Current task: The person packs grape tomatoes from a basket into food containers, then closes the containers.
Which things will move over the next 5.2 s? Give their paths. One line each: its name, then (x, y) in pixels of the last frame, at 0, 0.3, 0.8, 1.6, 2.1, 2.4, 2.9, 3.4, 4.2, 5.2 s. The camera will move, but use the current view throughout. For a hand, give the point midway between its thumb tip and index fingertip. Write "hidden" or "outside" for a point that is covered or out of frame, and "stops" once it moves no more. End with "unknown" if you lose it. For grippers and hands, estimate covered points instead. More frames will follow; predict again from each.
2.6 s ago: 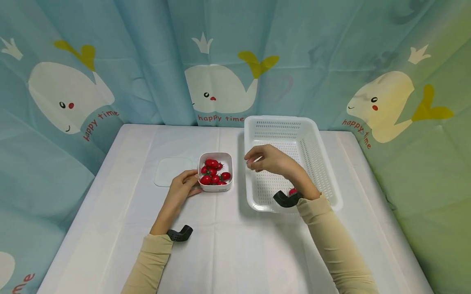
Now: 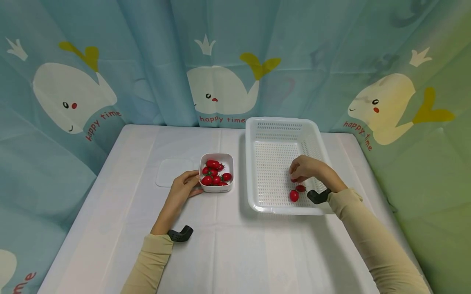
red grape tomato: (294, 180) (285, 176) (275, 171) (240, 157) (222, 164) (221, 167) (223, 168) (225, 169) stops
right hand: (290, 178) (282, 175) (274, 170) (238, 156) (220, 162) (219, 167) (219, 168) (219, 167) (226, 164) (252, 165)

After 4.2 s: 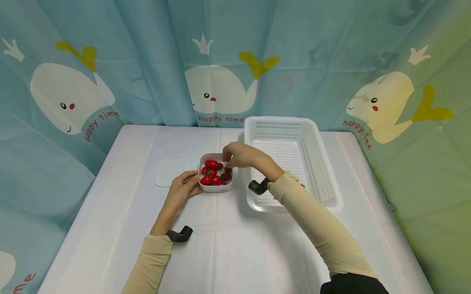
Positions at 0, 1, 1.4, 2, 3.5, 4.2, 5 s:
red grape tomato: (293, 195) (293, 195) (293, 195) (293, 195) (296, 202) (293, 188) (274, 164)
right hand: (225, 164) (251, 165) (265, 173) (283, 185) (299, 205) (295, 190) (274, 164)

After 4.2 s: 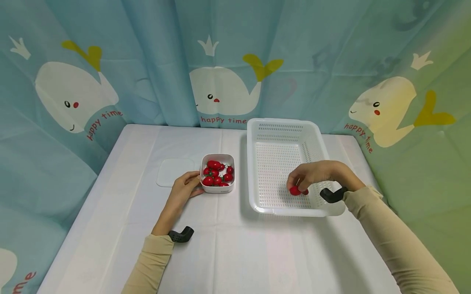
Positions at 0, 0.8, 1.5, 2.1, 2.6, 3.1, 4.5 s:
red grape tomato: (295, 190) (277, 166) (250, 156) (230, 158) (222, 165) (220, 173) (222, 174)
right hand: (297, 192) (276, 165) (250, 155) (229, 157) (222, 165) (221, 170) (238, 163)

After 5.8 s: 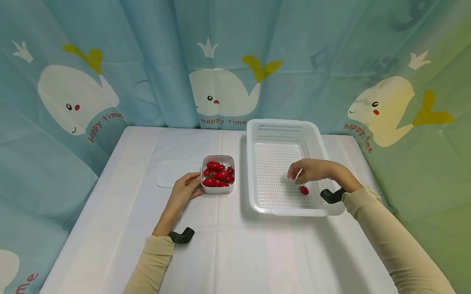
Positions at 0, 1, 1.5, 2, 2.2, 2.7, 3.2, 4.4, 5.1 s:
red grape tomato: (304, 190) (303, 188) (302, 187) (296, 185) (290, 181) (271, 169) (247, 161) (212, 166) (212, 169)
right hand: (292, 182) (301, 193) (301, 193) (294, 186) (290, 184) (271, 171) (247, 161) (213, 170) (211, 166)

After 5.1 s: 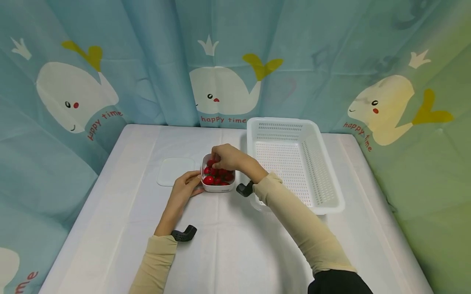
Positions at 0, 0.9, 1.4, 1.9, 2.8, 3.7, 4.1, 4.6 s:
translucent plastic container lid: (177, 172) (177, 172) (177, 172) (177, 173) (174, 178) (179, 177) (187, 169) (194, 171)
left hand: (200, 174) (160, 170) (154, 175) (156, 176) (151, 179) (154, 176) (162, 172) (171, 165)
right hand: (211, 164) (182, 177) (183, 187) (184, 192) (183, 196) (196, 180) (209, 169) (215, 164)

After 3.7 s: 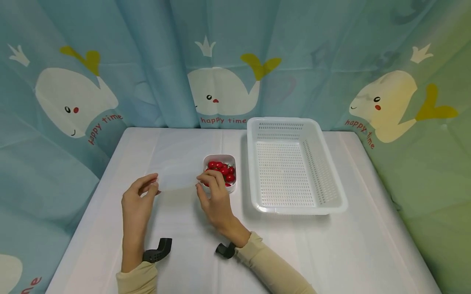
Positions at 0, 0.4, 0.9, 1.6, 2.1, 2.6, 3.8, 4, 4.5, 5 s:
translucent plastic container lid: (179, 180) (187, 171) (194, 173) (204, 169) (214, 170) (218, 170) stops
left hand: (154, 179) (162, 175) (171, 167) (181, 161) (192, 161) (198, 164) (194, 172) (196, 174) (197, 168) (199, 159)
right hand: (196, 182) (209, 171) (215, 166) (221, 163) (227, 164) (227, 168) (237, 166) (237, 164) (238, 169) (233, 179)

